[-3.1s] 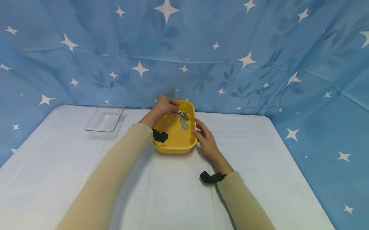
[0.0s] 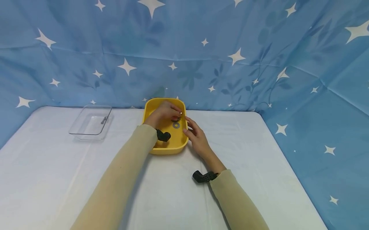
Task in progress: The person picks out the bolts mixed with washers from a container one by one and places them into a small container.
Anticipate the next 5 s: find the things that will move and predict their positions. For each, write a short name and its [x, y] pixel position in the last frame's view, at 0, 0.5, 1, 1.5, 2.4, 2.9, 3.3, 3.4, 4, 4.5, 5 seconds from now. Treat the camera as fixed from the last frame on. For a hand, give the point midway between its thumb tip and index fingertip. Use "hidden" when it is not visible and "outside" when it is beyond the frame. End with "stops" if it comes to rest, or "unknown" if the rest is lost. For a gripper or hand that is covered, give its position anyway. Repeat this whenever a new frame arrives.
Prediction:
small silver bolt: [181, 114] [180, 112] [167, 110] [148, 108] [105, 109] [99, 116] [100, 120] stops
left hand: [183, 115] [183, 112] [170, 109] [152, 108] [110, 107] [102, 117] [102, 122] [102, 122] [102, 122] [104, 113] [122, 104]

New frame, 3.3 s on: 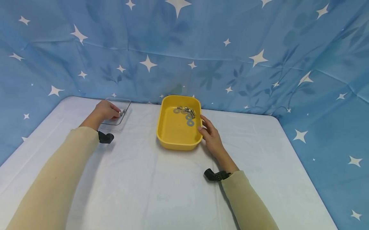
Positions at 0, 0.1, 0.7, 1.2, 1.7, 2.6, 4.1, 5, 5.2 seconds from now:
left hand: [122, 115] [122, 115] [122, 115] [124, 107] [141, 99] [177, 105] [193, 113] [197, 116] [196, 116]

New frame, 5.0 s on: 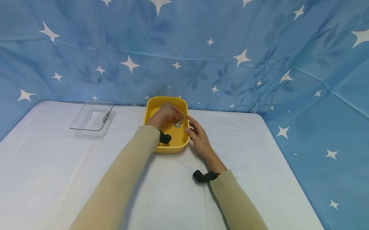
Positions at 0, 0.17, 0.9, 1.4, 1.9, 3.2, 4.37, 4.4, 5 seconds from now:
small silver bolt: [181, 119] [181, 119] [181, 121] [181, 128] [181, 128] [183, 118] [180, 116] [180, 116] [152, 109]
left hand: [183, 116] [183, 117] [184, 118] [185, 119] [184, 125] [187, 117] [182, 114] [182, 114] [156, 108]

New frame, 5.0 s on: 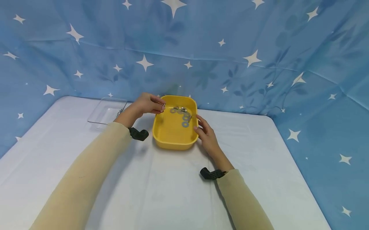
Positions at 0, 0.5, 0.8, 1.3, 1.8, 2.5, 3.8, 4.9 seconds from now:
small silver bolt: [164, 107] [131, 103] [116, 103] [115, 110] [115, 112] [118, 113] stops
left hand: [167, 106] [135, 102] [121, 103] [117, 110] [117, 112] [116, 112] [164, 102] [190, 112]

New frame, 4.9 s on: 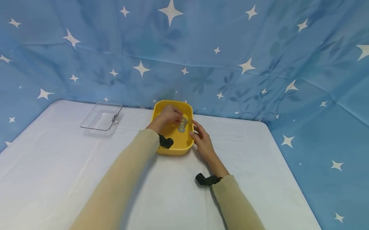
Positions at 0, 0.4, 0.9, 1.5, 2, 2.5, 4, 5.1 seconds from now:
small silver bolt: [186, 123] [186, 123] [186, 123] [188, 123] [187, 121] [188, 121] [150, 108] [111, 109]
left hand: [186, 116] [187, 120] [188, 122] [191, 123] [191, 122] [191, 121] [153, 109] [114, 109]

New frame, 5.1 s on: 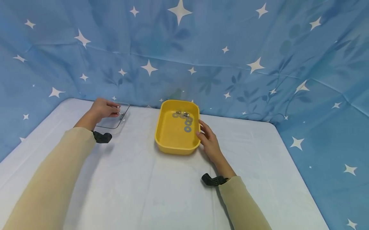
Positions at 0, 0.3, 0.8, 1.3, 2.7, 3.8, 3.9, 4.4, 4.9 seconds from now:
small silver bolt: [119, 109] [118, 114] [118, 114] hidden [115, 125] stops
left hand: [121, 108] [120, 115] [120, 116] [119, 113] [176, 106] [186, 114] [186, 115] [188, 114] [191, 114]

